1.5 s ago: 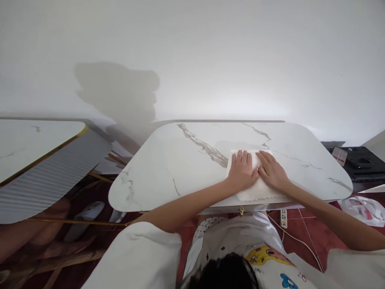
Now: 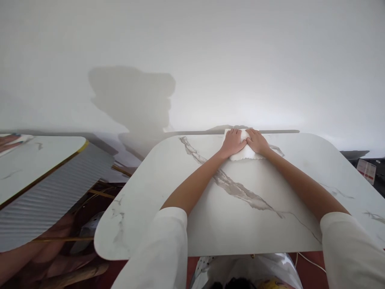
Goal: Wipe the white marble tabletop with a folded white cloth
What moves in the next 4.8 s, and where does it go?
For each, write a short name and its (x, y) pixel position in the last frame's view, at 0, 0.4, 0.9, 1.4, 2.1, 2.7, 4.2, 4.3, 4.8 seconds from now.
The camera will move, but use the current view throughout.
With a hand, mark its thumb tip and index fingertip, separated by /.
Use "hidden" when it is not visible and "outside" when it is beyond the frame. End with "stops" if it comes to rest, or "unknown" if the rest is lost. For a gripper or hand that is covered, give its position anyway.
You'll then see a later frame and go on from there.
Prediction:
folded white cloth: (243, 144) (242, 139) (245, 154) (244, 204) (231, 187) (220, 147) (215, 198) (215, 206) (208, 189)
left hand: (244, 139)/(243, 135) (244, 135)/(243, 131) (245, 149)/(242, 144) (247, 197)/(240, 177) (230, 181)/(228, 170) (220, 144)/(220, 139) (215, 193)/(213, 174) (214, 202)/(212, 180) (208, 185)/(207, 169)
right hand: (248, 138)/(245, 131) (248, 133)/(245, 128) (249, 147)/(245, 138) (252, 194)/(247, 177) (234, 178)/(232, 165) (224, 142)/(222, 136) (220, 189)/(217, 172) (220, 197)/(216, 179) (212, 182)/(210, 167)

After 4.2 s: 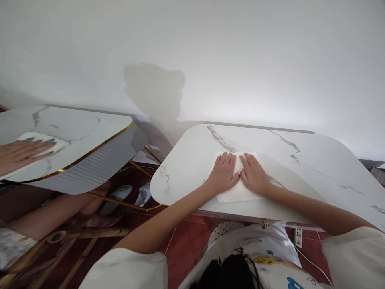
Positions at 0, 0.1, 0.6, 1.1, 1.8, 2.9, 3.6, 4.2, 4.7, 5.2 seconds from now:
folded white cloth: (237, 177) (237, 182) (231, 169) (225, 139) (223, 131) (213, 182) (207, 158) (206, 133) (204, 135) (189, 153)
left hand: (238, 172)/(236, 157) (237, 178)/(235, 162) (232, 165)/(231, 153) (225, 136)/(225, 129) (223, 130)/(223, 123) (212, 178)/(213, 162) (208, 153)/(208, 143) (206, 130)/(206, 125) (204, 132)/(205, 125) (189, 150)/(189, 139)
right hand: (242, 169)/(240, 156) (242, 175)/(239, 161) (235, 163)/(233, 152) (228, 135)/(226, 129) (226, 128)/(225, 123) (216, 175)/(213, 161) (211, 150)/(210, 142) (209, 128)/(207, 123) (207, 130)/(207, 125) (193, 147)/(192, 138)

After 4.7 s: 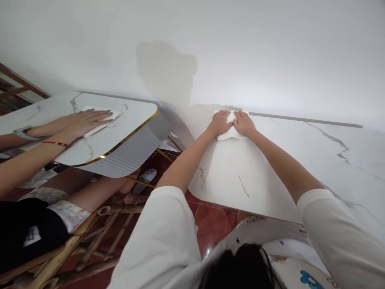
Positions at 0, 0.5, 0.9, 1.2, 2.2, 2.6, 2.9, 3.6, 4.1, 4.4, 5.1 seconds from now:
folded white cloth: (231, 125) (218, 144) (211, 167) (214, 181) (241, 131) (238, 118) (238, 117) (246, 133) (259, 182) (264, 177) (260, 127)
left hand: (232, 122)/(232, 114) (219, 141)/(219, 129) (211, 163)/(208, 147) (216, 178)/(211, 160) (239, 126)/(236, 121) (235, 111)/(235, 109) (235, 111)/(236, 109) (241, 126)/(242, 124) (256, 170)/(250, 161) (264, 166)/(257, 159) (261, 119)/(257, 118)
right hand: (236, 120)/(234, 114) (223, 137)/(221, 128) (215, 158)/(212, 145) (220, 172)/(215, 157) (243, 124)/(241, 121) (242, 111)/(241, 108) (242, 111)/(241, 111) (248, 127)/(247, 122) (262, 170)/(258, 158) (270, 166)/(265, 155) (266, 121)/(263, 116)

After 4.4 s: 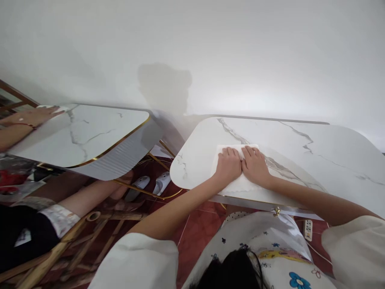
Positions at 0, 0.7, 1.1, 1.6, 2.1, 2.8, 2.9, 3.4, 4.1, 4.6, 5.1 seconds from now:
folded white cloth: (240, 169) (241, 128) (241, 123) (244, 129) (250, 154) (261, 164) (260, 156) (257, 128) (258, 125) (266, 141) (278, 177)
left hand: (239, 159)/(234, 154) (240, 121)/(238, 120) (240, 117)/(239, 117) (242, 123)/(241, 122) (249, 147)/(247, 141) (261, 156)/(258, 150) (261, 149)/(258, 145) (258, 122)/(256, 119) (259, 120)/(258, 118) (268, 135)/(267, 131) (281, 167)/(275, 154)
right hand: (244, 159)/(241, 150) (244, 122)/(243, 118) (245, 118)/(244, 115) (247, 123)/(246, 118) (255, 147)/(253, 139) (265, 157)/(262, 147) (265, 149)/(262, 141) (263, 122)/(260, 118) (263, 120)/(262, 116) (273, 135)/(271, 127) (286, 168)/(282, 156)

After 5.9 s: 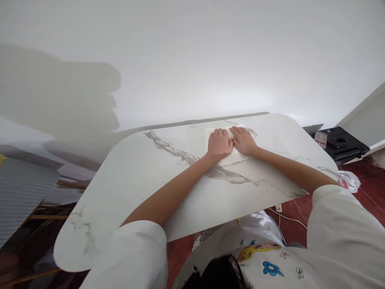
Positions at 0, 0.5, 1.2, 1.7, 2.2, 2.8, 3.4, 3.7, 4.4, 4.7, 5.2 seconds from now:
folded white cloth: (228, 146) (219, 127) (226, 134) (241, 171) (260, 188) (253, 153) (243, 130) (239, 125) (260, 152) (273, 173) (272, 157)
left hand: (229, 139)/(227, 136) (223, 120)/(221, 119) (228, 128)/(226, 125) (245, 165)/(237, 152) (265, 182)/(258, 163) (255, 147)/(250, 140) (246, 123)/(243, 121) (244, 119)/(242, 117) (262, 145)/(257, 136) (278, 167)/(271, 152) (279, 152)/(275, 145)
right hand: (234, 137)/(229, 131) (227, 119)/(223, 115) (232, 126)/(228, 120) (248, 163)/(243, 150) (269, 176)/(261, 162) (259, 146)/(253, 137) (250, 123)/(245, 117) (248, 118)/(244, 113) (264, 143)/(259, 134) (279, 163)/(272, 151) (280, 150)/(275, 141)

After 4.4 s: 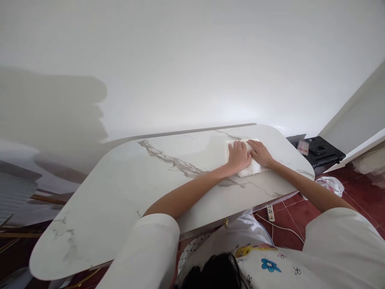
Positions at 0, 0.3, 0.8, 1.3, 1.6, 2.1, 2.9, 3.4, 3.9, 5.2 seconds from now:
folded white cloth: (247, 158) (258, 176) (257, 162) (240, 141) (236, 135) (237, 134) (277, 169) (273, 160) (265, 145) (270, 138)
left hand: (248, 151)/(243, 143) (262, 170)/(256, 157) (263, 157)/(260, 151) (245, 135)/(241, 132) (242, 129)/(239, 127) (243, 130)/(239, 128) (282, 165)/(277, 157) (279, 155)/(274, 149) (268, 140)/(264, 136) (274, 133)/(269, 130)
right hand: (251, 150)/(246, 142) (263, 167)/(257, 157) (265, 156)/(260, 147) (246, 134)/(241, 129) (243, 128)/(238, 124) (244, 128)/(240, 124) (283, 161)/(276, 152) (279, 152)/(272, 145) (269, 137)/(263, 133) (274, 131)/(269, 127)

